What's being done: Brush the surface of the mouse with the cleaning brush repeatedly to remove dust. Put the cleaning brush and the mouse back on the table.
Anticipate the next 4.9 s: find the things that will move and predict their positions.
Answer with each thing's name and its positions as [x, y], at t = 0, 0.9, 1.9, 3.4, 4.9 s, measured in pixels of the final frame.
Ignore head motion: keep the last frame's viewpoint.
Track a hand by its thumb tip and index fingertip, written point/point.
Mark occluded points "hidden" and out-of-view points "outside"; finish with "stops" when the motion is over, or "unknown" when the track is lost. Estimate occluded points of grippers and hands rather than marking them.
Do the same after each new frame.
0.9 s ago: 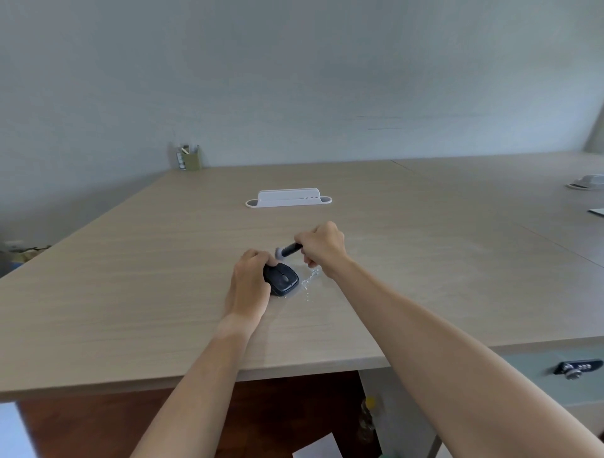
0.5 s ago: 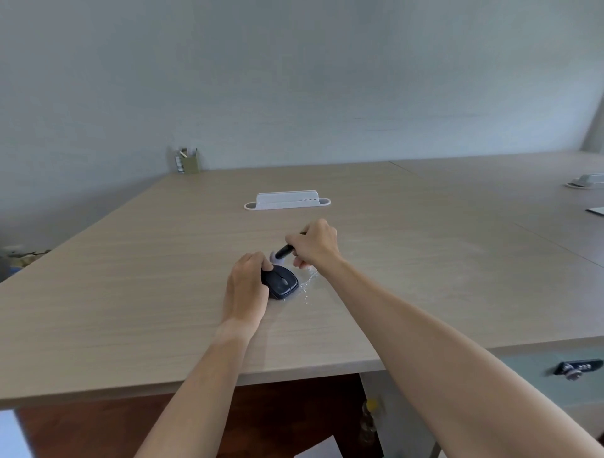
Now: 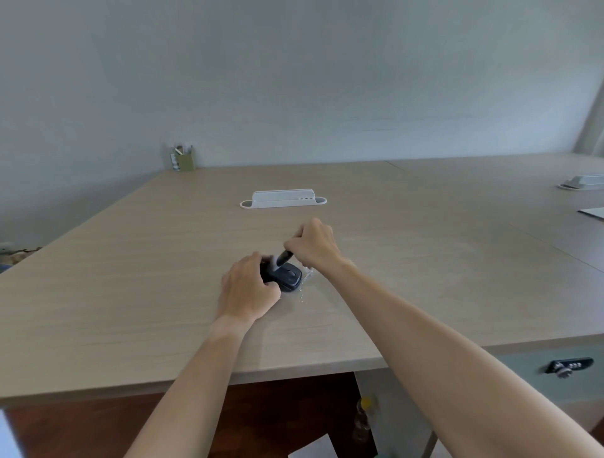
black cleaning brush with gray bristles: [283, 258] [284, 253] [290, 266] [313, 253] [308, 263]
left hand: [267, 285]/[271, 262] [276, 280]/[268, 260] [275, 286]/[276, 270] [287, 276]/[275, 262] [269, 288]/[264, 269]
right hand: [297, 248]/[300, 257] [296, 244]/[299, 255] [311, 260]/[313, 263] [330, 253]/[326, 250] [322, 280]/[315, 275]

